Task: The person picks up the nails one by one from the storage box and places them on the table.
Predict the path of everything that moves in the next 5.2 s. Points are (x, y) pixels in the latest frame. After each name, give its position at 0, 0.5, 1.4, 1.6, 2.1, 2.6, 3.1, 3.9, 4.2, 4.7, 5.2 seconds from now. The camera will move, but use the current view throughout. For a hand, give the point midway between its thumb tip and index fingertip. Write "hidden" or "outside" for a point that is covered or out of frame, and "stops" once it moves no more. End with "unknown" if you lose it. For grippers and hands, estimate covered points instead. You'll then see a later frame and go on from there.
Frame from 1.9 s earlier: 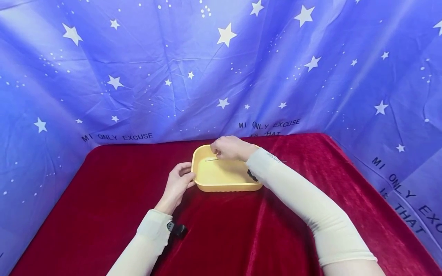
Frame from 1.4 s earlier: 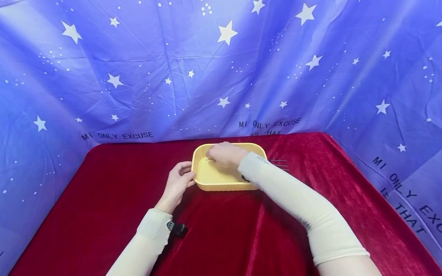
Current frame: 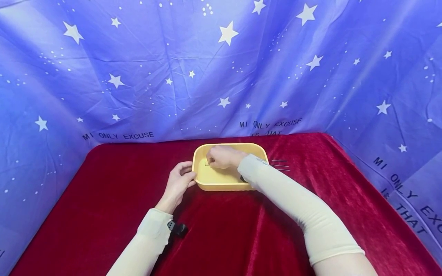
thin metal nail: (210, 165) (211, 167) (211, 164) (211, 163) (214, 160) (218, 156) (225, 152) (239, 150) (247, 150) (261, 152) (272, 156)
right hand: (217, 165) (220, 166) (216, 165) (217, 165) (218, 161) (225, 155) (231, 152) (244, 152) (251, 152) (266, 154) (274, 157)

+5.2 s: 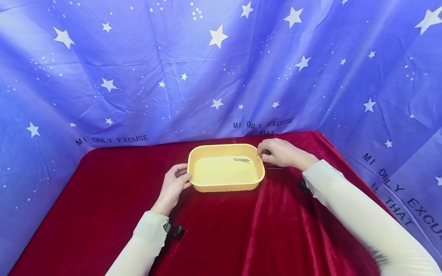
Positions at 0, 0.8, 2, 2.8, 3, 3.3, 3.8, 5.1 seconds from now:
thin metal nail: (264, 155) (272, 163) (272, 173) (273, 173) (272, 173) (273, 173) (273, 173) hidden
right hand: (267, 156) (278, 163) (279, 175) (278, 174) (279, 174) (278, 173) (274, 171) (268, 160)

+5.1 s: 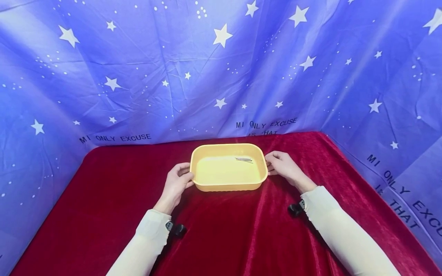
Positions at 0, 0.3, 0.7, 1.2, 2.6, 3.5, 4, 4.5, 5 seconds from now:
left hand: (198, 171) (198, 171) (198, 171) (197, 171) (197, 168) (215, 149) (233, 144) (242, 148) (253, 152)

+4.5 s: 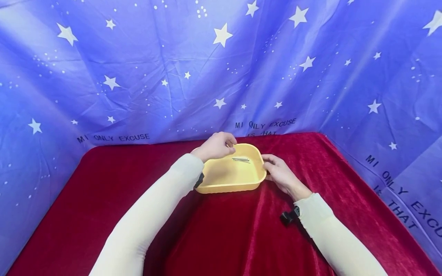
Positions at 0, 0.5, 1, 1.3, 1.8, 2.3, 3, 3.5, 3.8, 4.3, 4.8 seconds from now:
left hand: (242, 148) (252, 152) (243, 157) (246, 158) (245, 160) (245, 159) (243, 163) (242, 162) (240, 161) (238, 158) (235, 158)

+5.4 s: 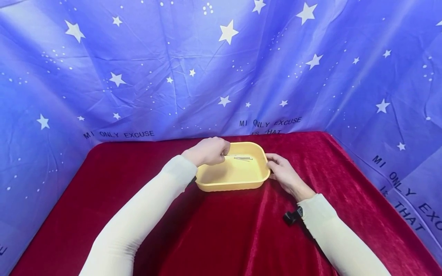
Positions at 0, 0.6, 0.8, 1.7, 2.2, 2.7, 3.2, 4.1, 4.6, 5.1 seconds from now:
thin metal nail: (229, 156) (209, 159) (202, 159) (180, 157) (177, 165) (177, 170) stops
left hand: (227, 156) (208, 159) (201, 158) (179, 160) (176, 167) (177, 171) (177, 172) (178, 166) (188, 156) (201, 151)

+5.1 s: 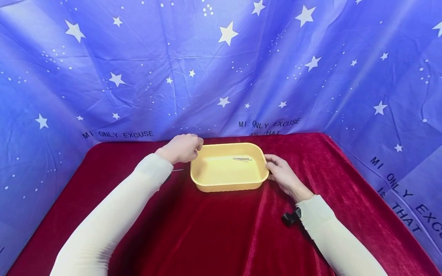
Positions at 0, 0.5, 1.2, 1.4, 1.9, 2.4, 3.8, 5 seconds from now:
left hand: (200, 151) (215, 150) (233, 154) (236, 155) (242, 156) stops

